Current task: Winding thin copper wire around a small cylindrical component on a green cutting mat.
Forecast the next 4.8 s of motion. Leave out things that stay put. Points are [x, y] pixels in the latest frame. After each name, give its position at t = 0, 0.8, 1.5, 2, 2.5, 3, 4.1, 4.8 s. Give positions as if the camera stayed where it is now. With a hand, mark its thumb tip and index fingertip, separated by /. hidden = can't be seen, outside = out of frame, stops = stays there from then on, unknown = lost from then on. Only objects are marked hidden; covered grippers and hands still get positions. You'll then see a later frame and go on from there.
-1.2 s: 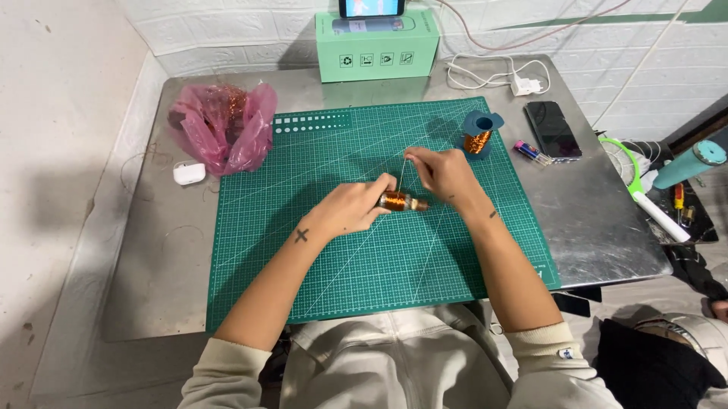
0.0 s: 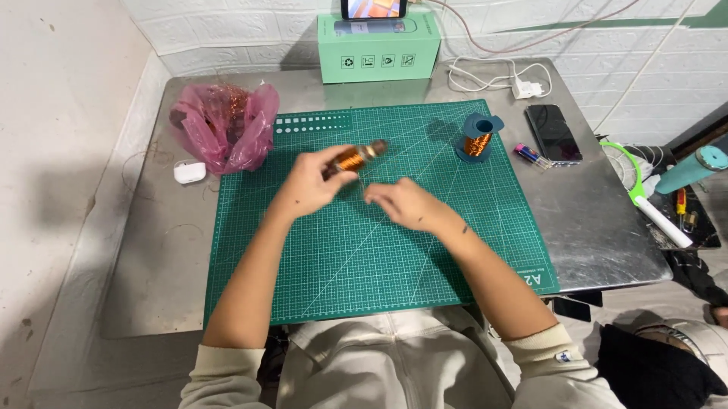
copper-wound cylindrical component: [354, 159] [371, 175] [379, 211] [333, 150] [382, 214] [359, 184] [363, 185] [375, 209]
blue spool of copper wire: [478, 137] [478, 137] [478, 137] [449, 157] [445, 158] [428, 164] [405, 159] [395, 169]
left hand: [355, 178]/[357, 151] [369, 191]/[362, 162] [370, 225]/[367, 201] [330, 169]/[321, 152] [376, 225]/[370, 197] [354, 199]/[348, 180] [358, 198]/[364, 175] [363, 219]/[376, 200]
right hand: [376, 195]/[362, 199] [383, 190]/[375, 193] [389, 180]/[383, 186] [361, 198]/[361, 204] [396, 180]/[390, 183] [374, 191]/[375, 196] [377, 187]/[383, 186] [381, 185]/[381, 179]

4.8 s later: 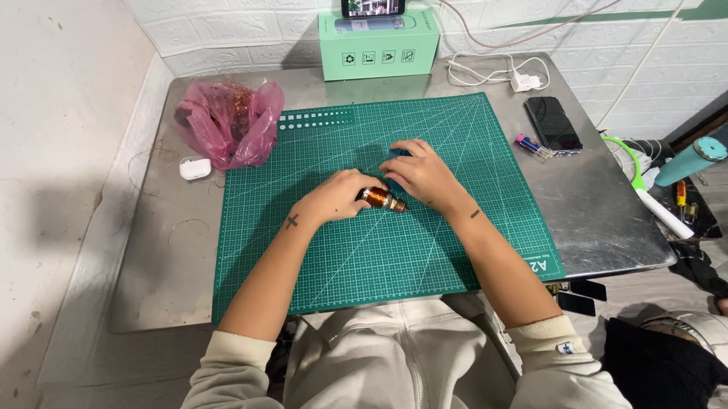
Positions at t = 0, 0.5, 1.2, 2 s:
copper-wound cylindrical component: [380, 198] [380, 198] [381, 198] [352, 139]
blue spool of copper wire: [398, 159] [399, 159] [405, 169] [429, 158]
left hand: [369, 208]/[381, 189] [368, 211]/[376, 188] [371, 208]/[384, 189] [353, 156]/[356, 131]
right hand: [385, 175]/[385, 170] [385, 176]/[383, 168] [399, 155]/[406, 155] [411, 144]/[438, 170]

